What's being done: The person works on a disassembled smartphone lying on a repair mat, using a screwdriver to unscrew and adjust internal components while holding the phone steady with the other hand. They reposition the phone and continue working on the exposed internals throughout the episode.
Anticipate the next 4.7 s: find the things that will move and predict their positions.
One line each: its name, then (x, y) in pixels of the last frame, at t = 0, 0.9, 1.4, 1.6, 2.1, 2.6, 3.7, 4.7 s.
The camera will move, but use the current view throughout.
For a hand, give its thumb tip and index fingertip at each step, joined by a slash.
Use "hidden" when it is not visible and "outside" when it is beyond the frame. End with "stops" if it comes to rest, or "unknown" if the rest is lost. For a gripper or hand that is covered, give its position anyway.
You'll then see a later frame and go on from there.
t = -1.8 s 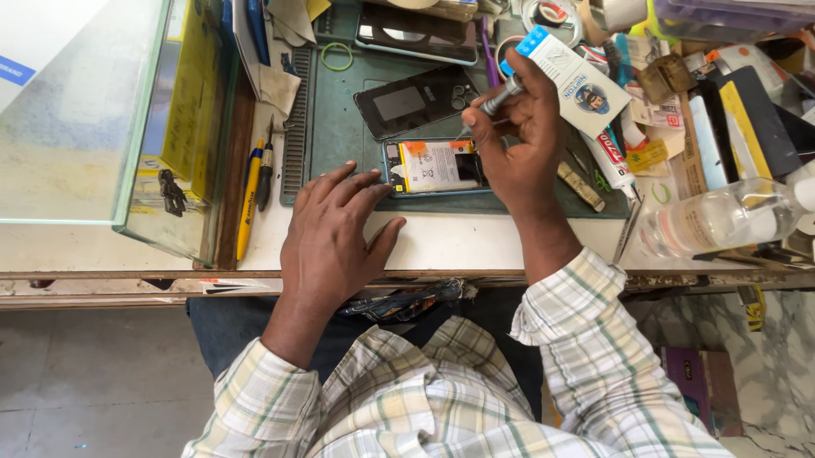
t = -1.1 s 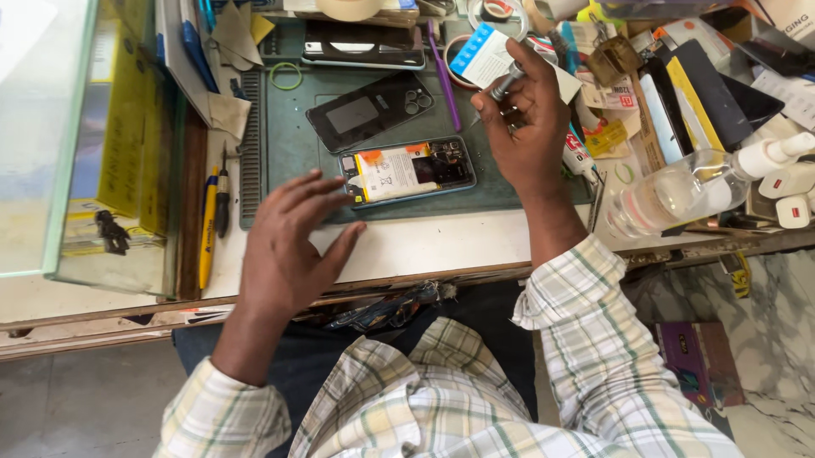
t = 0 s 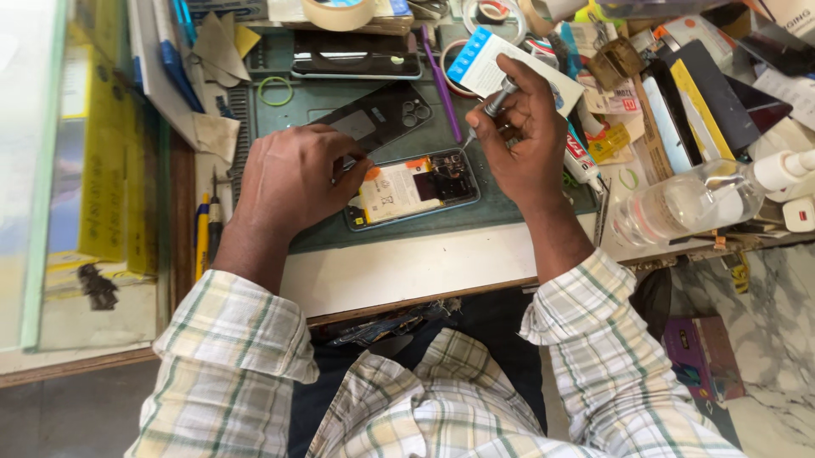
grey precision screwdriver: (494, 103) (380, 121) (394, 115) (407, 101) (366, 125) (363, 128) (353, 132) (352, 131)
opened smartphone with exposed battery: (411, 188) (411, 188) (411, 188) (411, 188) (397, 182) (394, 182) stops
left hand: (361, 162)/(353, 155) (336, 162)/(322, 153) (318, 136)/(305, 133) (296, 107)/(283, 110) (328, 161)/(317, 148) stops
right hand: (471, 114)/(505, 59) (365, 140)/(368, 76) (377, 135)/(389, 67) (389, 118)/(406, 52) (354, 142)/(357, 83) (349, 145)/(350, 89) (340, 146)/(336, 92) (375, 137)/(339, 72)

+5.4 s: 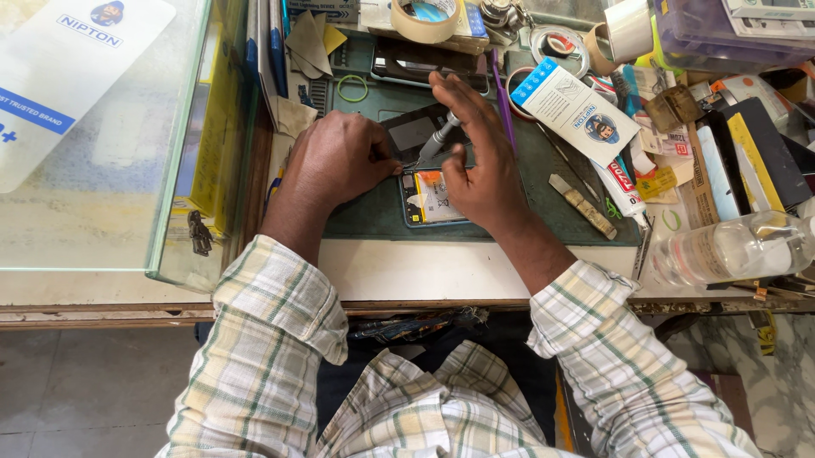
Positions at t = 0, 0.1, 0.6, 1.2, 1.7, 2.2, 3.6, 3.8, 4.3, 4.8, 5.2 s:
grey precision screwdriver: (434, 142) (434, 143) (438, 137) (503, 98) (515, 98) (544, 101) (518, 106) (461, 119) (417, 158) stops
opened smartphone with exposed battery: (446, 198) (445, 199) (446, 198) (465, 194) (464, 194) (466, 194) (451, 199) (451, 199) (433, 206) stops
black phone back cover: (418, 131) (418, 131) (418, 131) (418, 131) (442, 130) (433, 124) stops
left hand: (392, 168)/(385, 157) (392, 168)/(385, 157) (392, 168)/(385, 155) (394, 163)/(388, 152) (393, 168)/(395, 149) (422, 230)/(418, 164) (389, 157)/(372, 137) (388, 157)/(361, 145) (380, 168)/(358, 150) (379, 168)/(363, 150) (381, 171)/(367, 151)
right hand: (453, 151)/(437, 90) (445, 149)/(439, 90) (426, 153)/(441, 86) (487, 113)/(537, 49) (504, 105)/(518, 84) (529, 111)/(550, 86) (495, 115)/(519, 92) (445, 140)/(473, 87) (407, 181)/(414, 122) (407, 182)/(415, 124) (398, 189)/(405, 132)

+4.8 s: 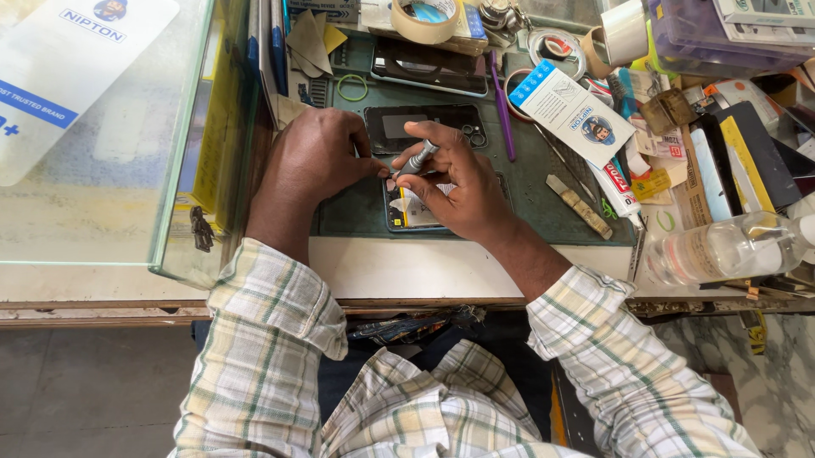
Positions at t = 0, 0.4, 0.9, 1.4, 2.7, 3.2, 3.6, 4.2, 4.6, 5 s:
grey precision screwdriver: (415, 160) (415, 163) (397, 160) (399, 155) (406, 154) (403, 155) (437, 122) (516, 95) (520, 93) (490, 104)
opened smartphone with exposed battery: (430, 209) (430, 209) (421, 215) (430, 197) (429, 202) (428, 209) (442, 201) stops
left hand: (376, 170)/(360, 152) (378, 173)/(364, 153) (380, 170)/(365, 153) (377, 175)/(371, 162) (379, 177)/(374, 161) (382, 176)/(368, 163) (378, 175)/(370, 161) stops
right hand: (404, 184)/(412, 127) (395, 191)/(402, 135) (388, 174)/(374, 131) (405, 172)/(381, 118) (396, 177)/(394, 118) (397, 176)/(394, 109) (422, 143)/(450, 62) (502, 96)/(516, 84) (505, 90)/(522, 80) (477, 109)/(485, 90)

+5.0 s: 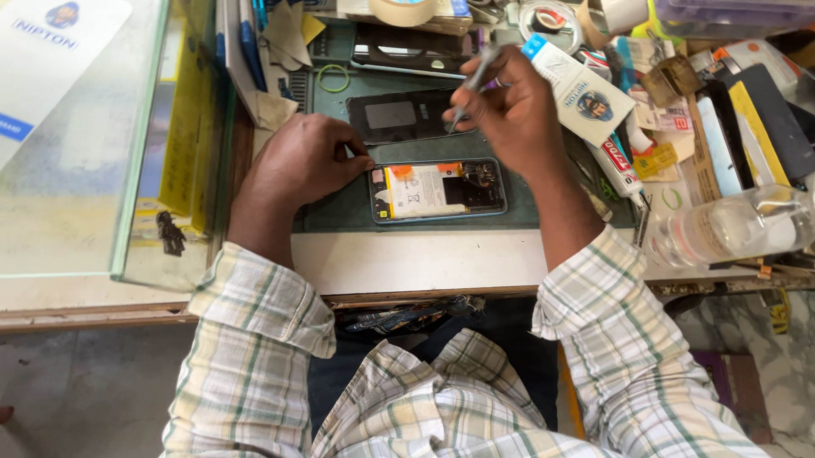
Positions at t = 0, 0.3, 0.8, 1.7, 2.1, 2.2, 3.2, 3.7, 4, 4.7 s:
grey precision screwdriver: (472, 85) (422, 117) (394, 133) (396, 130) (397, 128) (395, 132) (399, 128) (399, 132) (398, 128) (504, 61)
right hand: (459, 91)/(467, 70) (411, 136)/(430, 53) (387, 153)/(387, 81) (395, 145)/(387, 85) (393, 148)/(386, 77) (416, 140)/(395, 73) (410, 142)/(391, 82) (411, 141)/(392, 79) (385, 149)/(393, 74) (485, 72)/(499, 49)

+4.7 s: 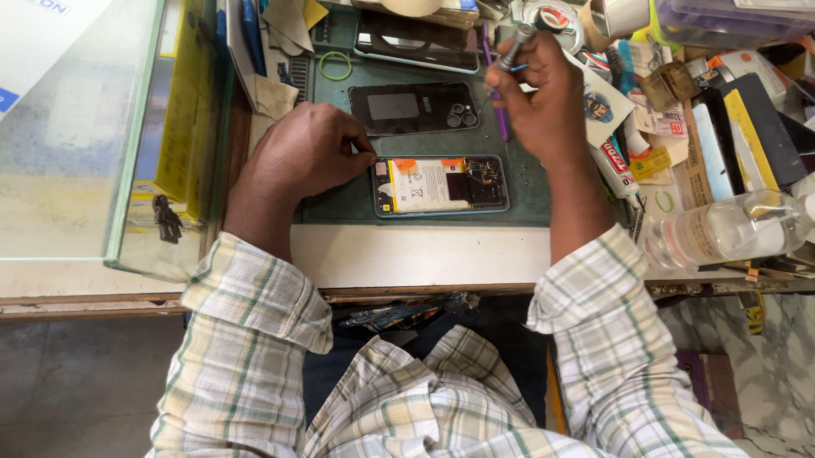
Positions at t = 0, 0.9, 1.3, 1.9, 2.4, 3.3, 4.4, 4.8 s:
grey precision screwdriver: (509, 57) (519, 58) (416, 131) (397, 145) (397, 148) (402, 157) (404, 147) (402, 154)
opened smartphone with exposed battery: (441, 184) (441, 184) (429, 189) (423, 192) stops
right hand: (490, 68)/(505, 45) (499, 59)/(516, 45) (403, 159)/(414, 118) (389, 165)/(383, 108) (385, 173)/(383, 117) (381, 178)/(375, 134) (412, 164)/(379, 97) (432, 159)/(378, 103)

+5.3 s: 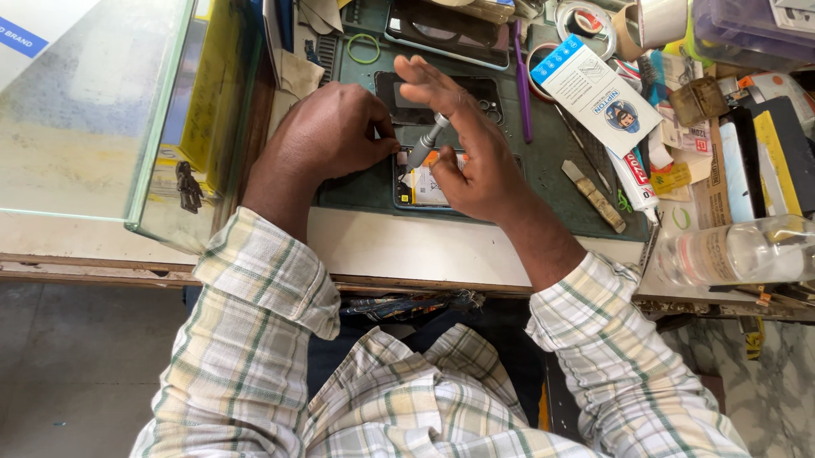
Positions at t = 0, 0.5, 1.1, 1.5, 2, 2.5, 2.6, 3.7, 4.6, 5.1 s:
grey precision screwdriver: (424, 144) (425, 140) (425, 139) (430, 138) (464, 113) (536, 74) (551, 72) (556, 67) (534, 71) (525, 73)
opened smartphone with exposed battery: (438, 182) (438, 187) (437, 187) (439, 187) (452, 180) stops
left hand: (388, 148)/(386, 137) (385, 149)/(384, 136) (381, 148)/(383, 136) (384, 146)/(382, 135) (387, 149)/(384, 137) (385, 149)/(383, 136) (385, 149)/(383, 136) (384, 145)/(386, 133) (394, 184)/(397, 165) (390, 185)/(413, 170)
right hand: (435, 151)/(405, 93) (407, 162)/(412, 80) (412, 158)/(415, 75) (414, 156)/(421, 78) (434, 134)/(466, 58) (516, 74)/(533, 70) (528, 72)/(547, 69) (541, 57)/(555, 51) (514, 69)/(527, 67) (504, 78)/(515, 69)

